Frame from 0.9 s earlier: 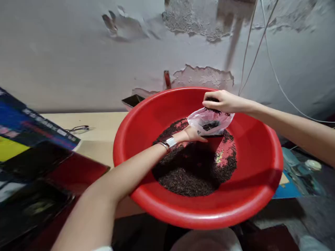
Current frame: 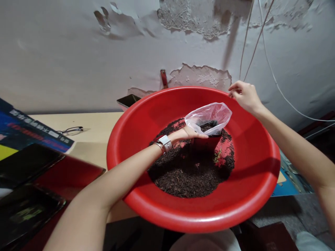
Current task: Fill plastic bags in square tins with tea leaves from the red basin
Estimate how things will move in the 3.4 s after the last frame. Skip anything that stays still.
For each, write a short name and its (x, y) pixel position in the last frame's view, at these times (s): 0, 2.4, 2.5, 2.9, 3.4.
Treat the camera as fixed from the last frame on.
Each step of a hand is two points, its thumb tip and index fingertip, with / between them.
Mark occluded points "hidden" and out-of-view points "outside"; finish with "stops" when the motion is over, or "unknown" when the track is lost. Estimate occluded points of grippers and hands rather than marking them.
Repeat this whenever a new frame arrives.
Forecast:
clear plastic bag: (208, 119) (210, 128) (213, 129) (213, 130) (214, 132)
left hand: (210, 137)/(213, 124) (208, 131)/(211, 127) (207, 131)/(211, 130) unknown
right hand: (226, 97)/(224, 95) (207, 119)/(208, 123) (222, 110)/(221, 111) (281, 143)/(280, 140) unknown

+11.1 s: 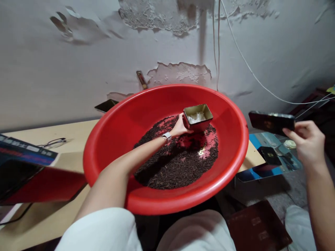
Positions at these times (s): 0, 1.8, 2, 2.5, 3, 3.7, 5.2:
dark red square tin: (197, 121) (194, 141) (193, 136) stops
clear plastic bag: (197, 117) (191, 132) (191, 124) (190, 118) (188, 119) (188, 121) (191, 124)
left hand: (194, 132)/(188, 114) (187, 146)/(187, 124) (188, 143)/(186, 123) (189, 112)/(186, 113) (179, 111)/(178, 113) (180, 115)/(182, 117) (179, 135)/(186, 118)
right hand: (281, 129)/(294, 128) (190, 126)/(189, 129) (192, 116)/(190, 117) (192, 104)/(193, 99) (193, 118)/(193, 112) (196, 133)/(192, 135) (197, 125)/(191, 119)

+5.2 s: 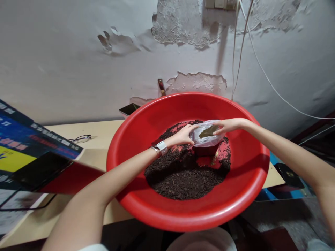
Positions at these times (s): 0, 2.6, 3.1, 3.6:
left hand: (193, 143)/(201, 127) (170, 146)/(170, 146) (172, 138)/(173, 136) (172, 139)/(172, 135)
right hand: (212, 135)/(207, 128) (224, 161)/(225, 161) unknown

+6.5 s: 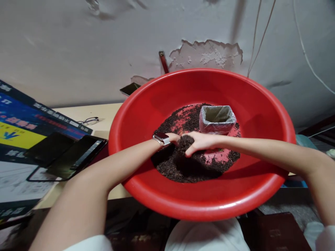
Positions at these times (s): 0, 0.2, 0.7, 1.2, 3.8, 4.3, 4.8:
handful of tea leaves: (185, 144) (203, 108) hidden hidden hidden hidden hidden
left hand: (183, 148)/(185, 148) (184, 151)/(185, 152) (181, 168)/(191, 155) (180, 172)/(190, 169) (184, 123)/(182, 120) (183, 125)/(181, 123) (180, 129)/(181, 126)
right hand: (188, 156)/(182, 148) (202, 122)/(197, 110) (207, 95)/(212, 95) (219, 84)/(222, 90) unknown

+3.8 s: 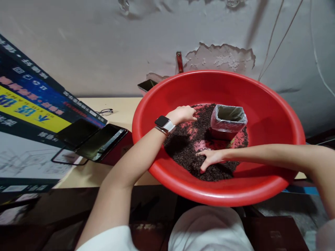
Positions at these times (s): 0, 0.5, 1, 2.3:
left hand: (196, 120)/(194, 117) (195, 122)/(192, 120) (192, 125)/(192, 123) (193, 127)/(193, 124)

